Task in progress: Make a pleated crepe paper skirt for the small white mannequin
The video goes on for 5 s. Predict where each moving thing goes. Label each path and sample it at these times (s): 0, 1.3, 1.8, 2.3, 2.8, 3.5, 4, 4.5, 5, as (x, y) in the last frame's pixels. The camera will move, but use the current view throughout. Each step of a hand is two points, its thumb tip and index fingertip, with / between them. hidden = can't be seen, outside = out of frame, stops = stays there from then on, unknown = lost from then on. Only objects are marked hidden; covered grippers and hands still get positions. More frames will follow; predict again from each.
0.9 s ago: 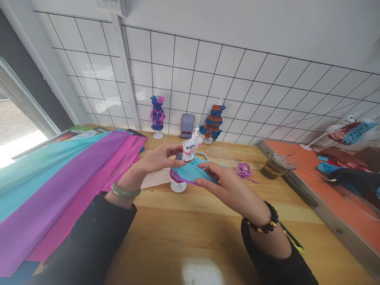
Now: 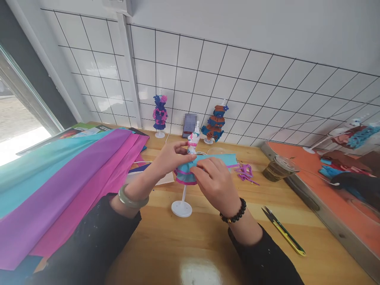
turquoise crepe paper strip with purple edge: (203, 163) (192, 165) (194, 166) (194, 168) (192, 166) (193, 174) (198, 176) (196, 177) (194, 178)
left hand: (198, 156)/(195, 145) (196, 153)/(190, 140) (198, 156)/(196, 144) (200, 157)/(197, 144) (198, 155)/(196, 142) (192, 165)/(203, 149) (192, 170)/(201, 149) (193, 166)/(199, 156) (192, 168)/(194, 157)
right hand: (198, 169)/(193, 173) (194, 175)/(187, 179) (198, 173)/(190, 174) (199, 173)/(193, 176) (195, 178)/(190, 181) (201, 163)/(200, 168) (198, 169)/(207, 176) (198, 168)/(205, 176) (196, 171)/(201, 176)

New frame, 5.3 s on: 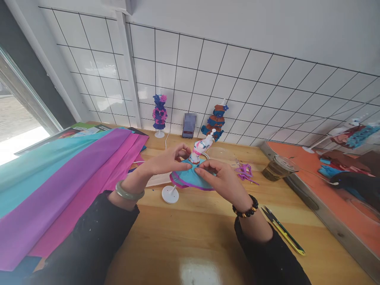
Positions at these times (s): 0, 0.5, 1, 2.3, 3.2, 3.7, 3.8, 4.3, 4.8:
left hand: (193, 167)/(193, 157) (192, 167)/(194, 156) (192, 169)/(195, 155) (194, 171)/(198, 158) (194, 166)/(197, 150) (194, 166)/(197, 151) (194, 166)/(198, 151) (194, 169)/(200, 152) (194, 168)/(201, 153)

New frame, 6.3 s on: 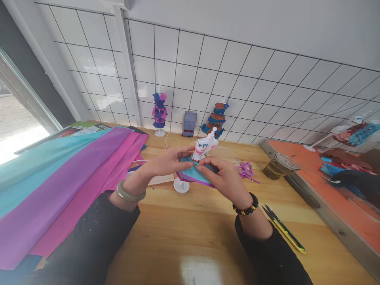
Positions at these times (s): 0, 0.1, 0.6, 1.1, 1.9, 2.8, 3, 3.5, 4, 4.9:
left hand: (196, 165)/(207, 150) (196, 164)/(207, 149) (196, 165)/(207, 150) (196, 165)/(208, 151) (195, 164)/(202, 141) (199, 167)/(202, 142) (201, 164)/(205, 143) (198, 165)/(202, 142) (195, 163)/(197, 138) (195, 166)/(202, 145)

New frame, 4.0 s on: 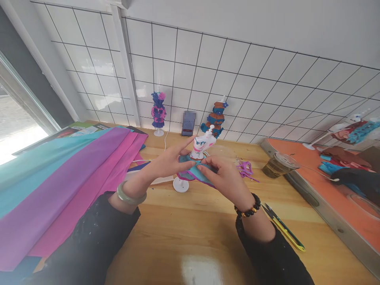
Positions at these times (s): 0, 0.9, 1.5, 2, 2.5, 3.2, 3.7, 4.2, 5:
small white mannequin on a stand: (194, 162) (195, 161) (195, 161) (187, 158) (188, 162) (187, 164) (184, 158) (190, 157) (197, 166)
turquoise crepe paper strip with purple edge: (198, 173) (198, 171) (197, 171) (197, 153) (196, 159) (190, 162) (190, 156) (201, 160) (204, 174)
left hand: (194, 163)/(196, 137) (194, 165)/(201, 144) (200, 164)/(201, 153) (192, 149)/(191, 140) (193, 153)/(191, 143) (191, 154)/(190, 145) (188, 147)/(185, 139) (193, 153)/(190, 136) (202, 168)/(201, 137)
right hand: (200, 167)/(199, 169) (200, 165)/(199, 166) (200, 164)/(202, 166) (197, 166)/(193, 160) (191, 172)/(186, 177) (189, 171)/(184, 172) (184, 178)/(182, 184) (183, 211)/(198, 220) (205, 164)/(208, 158)

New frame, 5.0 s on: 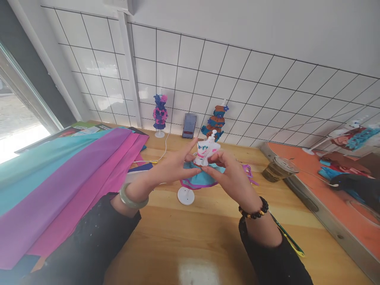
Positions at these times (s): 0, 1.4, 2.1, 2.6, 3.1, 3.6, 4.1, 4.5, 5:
small white mannequin on a stand: (198, 168) (190, 161) (189, 164) (193, 160) (196, 163) stops
turquoise crepe paper strip with purple edge: (204, 176) (203, 162) (194, 157) (204, 161) (207, 164) (213, 163) (218, 162) (221, 162) (226, 155)
black and yellow thread snips: (285, 234) (285, 234) (263, 214) (210, 198) (210, 195) (209, 191) stops
left hand: (202, 170)/(201, 139) (193, 157)/(193, 148) (190, 149)/(187, 145) (197, 154)/(185, 135) (203, 158)/(189, 137) stops
right hand: (205, 166)/(208, 161) (242, 165)/(239, 160) (263, 206)/(257, 205) (213, 185)/(202, 193) (212, 180)/(201, 189) (213, 177)/(201, 186) (212, 178)/(204, 188) (212, 178)/(202, 187) (213, 177)/(201, 186)

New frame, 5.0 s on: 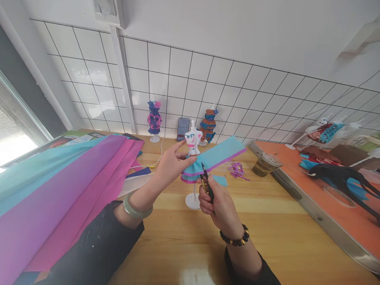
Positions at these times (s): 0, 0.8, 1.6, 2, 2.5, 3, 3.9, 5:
turquoise crepe paper strip with purple edge: (218, 154) (210, 153) (192, 161) (182, 165) (182, 165) (185, 162) (198, 163) (195, 167)
black and yellow thread snips: (207, 184) (206, 185) (212, 189) (219, 196) (214, 199) (194, 185) (203, 188) (204, 182)
right hand: (208, 175)/(198, 184) (206, 177)/(199, 186) (213, 189)/(207, 194) (220, 186)/(207, 191) (202, 198)/(206, 187) (191, 180)/(187, 176) (208, 179)/(197, 190) (206, 172)/(197, 186)

